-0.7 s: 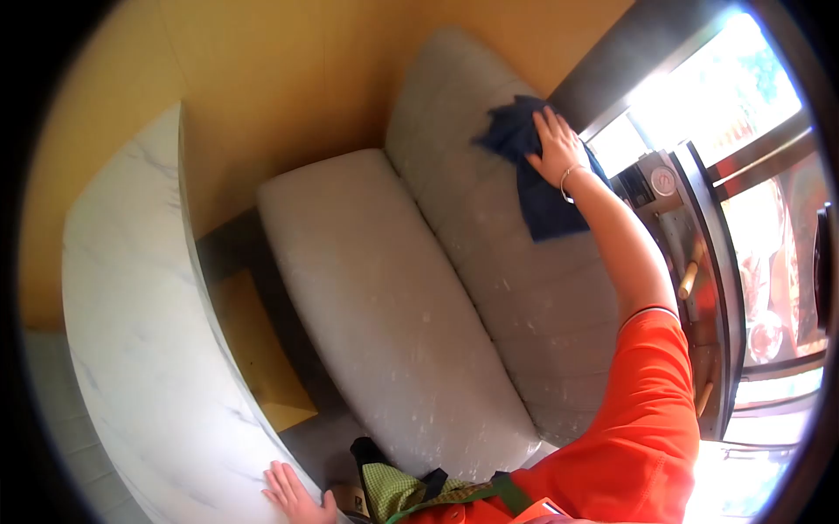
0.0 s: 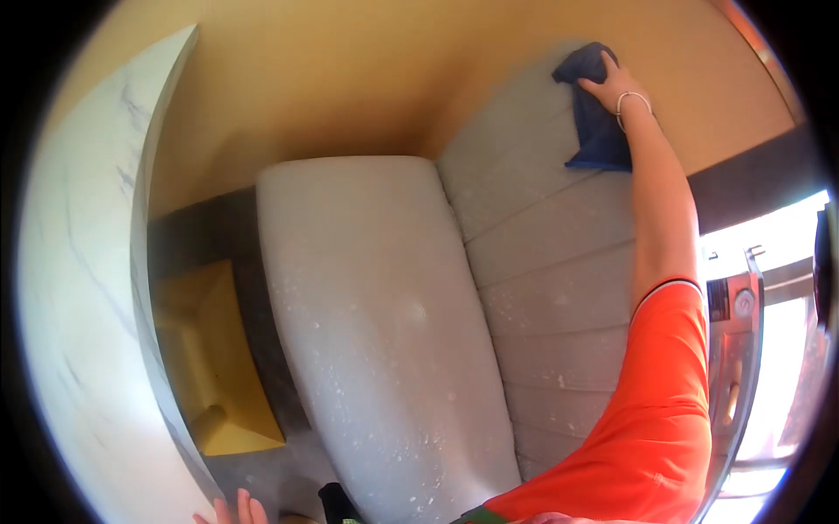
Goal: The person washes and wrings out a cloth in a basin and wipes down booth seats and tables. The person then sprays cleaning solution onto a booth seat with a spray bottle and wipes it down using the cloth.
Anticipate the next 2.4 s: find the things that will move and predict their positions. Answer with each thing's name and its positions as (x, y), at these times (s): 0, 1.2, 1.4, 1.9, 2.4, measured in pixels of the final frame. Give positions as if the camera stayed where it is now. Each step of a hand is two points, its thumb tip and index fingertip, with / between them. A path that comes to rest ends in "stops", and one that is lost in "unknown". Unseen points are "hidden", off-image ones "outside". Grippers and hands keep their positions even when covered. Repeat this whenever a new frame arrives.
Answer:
dark blue cloth: (593, 111) (559, 321) (581, 216) (588, 477) (584, 470)
left hand: outside/(251, 498) outside/(249, 505) outside/(252, 501) outside/(255, 498) (257, 509)/(250, 489)
right hand: (586, 80)/(603, 55) (586, 348)/(576, 334) (605, 255)/(600, 237) (594, 473)/(593, 465) (597, 510)/(588, 500)

